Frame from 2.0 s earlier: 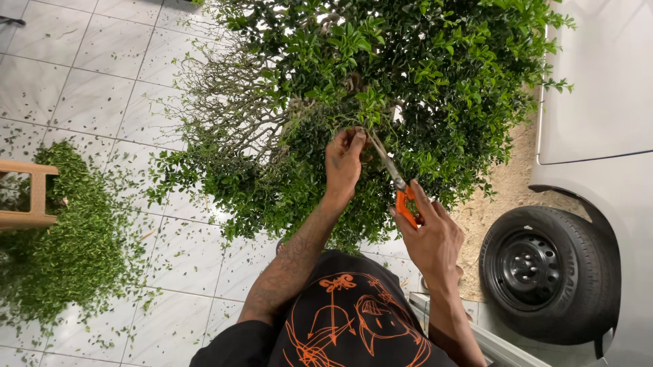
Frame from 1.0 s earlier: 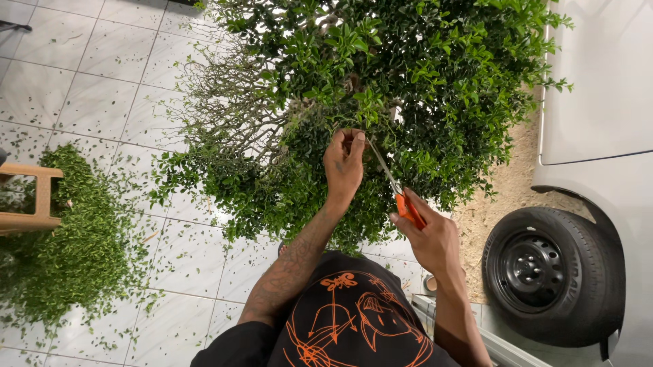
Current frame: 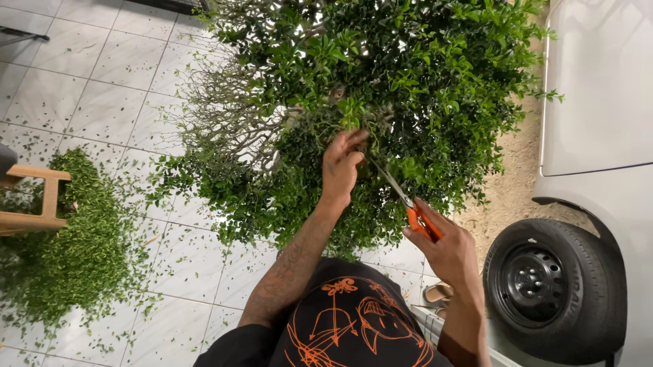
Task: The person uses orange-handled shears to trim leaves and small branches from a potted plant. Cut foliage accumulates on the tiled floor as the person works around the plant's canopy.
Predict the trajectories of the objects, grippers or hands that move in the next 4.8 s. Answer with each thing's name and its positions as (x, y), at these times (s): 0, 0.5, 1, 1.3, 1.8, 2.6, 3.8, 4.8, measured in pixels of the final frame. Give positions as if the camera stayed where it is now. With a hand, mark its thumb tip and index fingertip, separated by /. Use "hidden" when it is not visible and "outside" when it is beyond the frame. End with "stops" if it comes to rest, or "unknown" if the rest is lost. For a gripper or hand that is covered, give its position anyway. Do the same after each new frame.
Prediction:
orange-handled shears: (407, 202) (413, 215) (388, 214) (372, 205) (368, 184) (355, 166) (365, 172) (356, 175)
left hand: (360, 152)/(355, 126) (346, 175)/(344, 155) (362, 167)/(350, 131) (354, 166)/(343, 134) (343, 169)/(337, 143) (345, 168)/(339, 144) (343, 166)/(339, 141) (341, 166)/(335, 140)
right hand: (404, 230)/(416, 200) (411, 243)/(415, 211) (389, 240)/(397, 209) (367, 233)/(383, 206) (362, 212)/(383, 190) (353, 191)/(368, 168) (361, 199)/(378, 178) (351, 201)/(368, 179)

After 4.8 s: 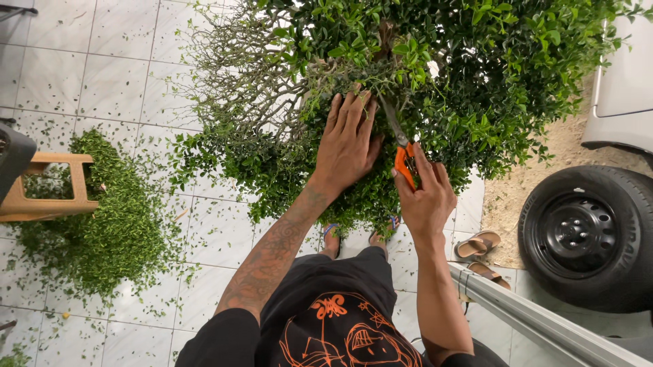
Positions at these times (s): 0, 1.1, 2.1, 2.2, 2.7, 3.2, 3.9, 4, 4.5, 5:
orange-handled shears: (402, 142) (404, 142) (410, 141) (412, 142) (410, 137) (408, 143) (412, 131) (414, 131) (410, 157) (411, 152)
right hand: (397, 172)/(418, 145) (402, 172)/(419, 147) (412, 173)/(428, 145) (413, 174)/(429, 146) (411, 168)/(426, 140) (409, 174)/(426, 147) (420, 161)/(427, 136) (420, 164)/(429, 134) (412, 189)/(427, 160) (402, 185)/(423, 156)

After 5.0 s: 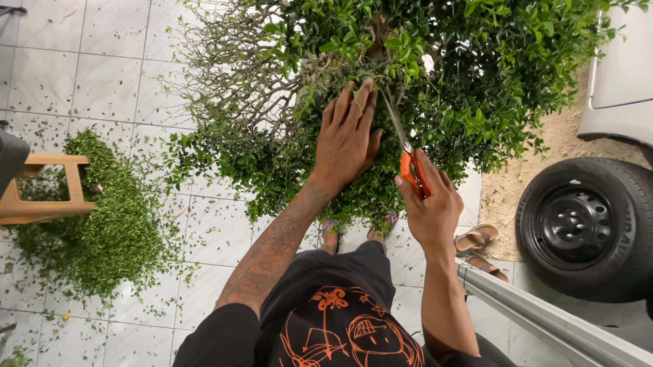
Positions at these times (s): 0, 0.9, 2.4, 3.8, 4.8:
orange-handled shears: (406, 148) (398, 140) (405, 147) (415, 150) (405, 128)
right hand: (398, 180)/(418, 151) (397, 171)/(413, 144) (395, 179)/(415, 155) (405, 180)/(427, 154) (397, 157)/(413, 134)

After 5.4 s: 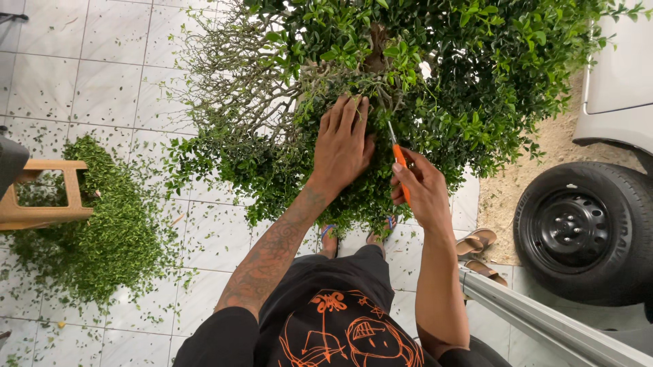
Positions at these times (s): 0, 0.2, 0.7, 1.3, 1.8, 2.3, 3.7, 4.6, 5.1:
right hand: (395, 165)/(399, 151) (392, 161)/(396, 150) (393, 160)/(395, 150) (399, 167)/(405, 155) (395, 169)/(409, 150) (394, 171)/(410, 151) (397, 162)/(414, 136) (392, 159)/(407, 133) (397, 170)/(415, 143)

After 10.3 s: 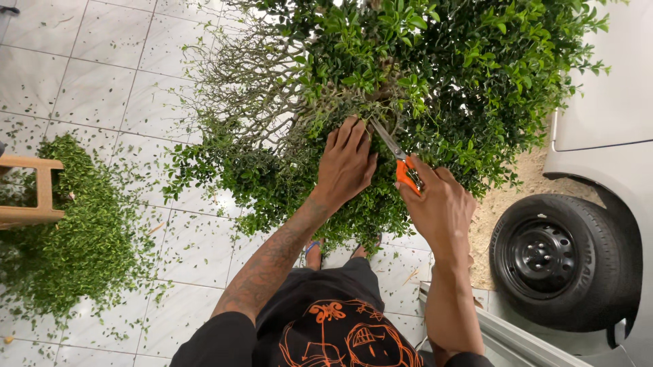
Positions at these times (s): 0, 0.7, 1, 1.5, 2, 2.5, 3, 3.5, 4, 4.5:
orange-handled shears: (400, 156) (411, 167) (402, 167) stops
right hand: (406, 179)/(413, 155) (409, 197)/(427, 168) (402, 197)/(415, 170) (394, 198)/(410, 172) (398, 200)/(414, 174) (399, 195)/(413, 170) (401, 194)/(413, 167) (399, 196)/(414, 173) (399, 196)/(413, 173) (404, 195)/(407, 180)

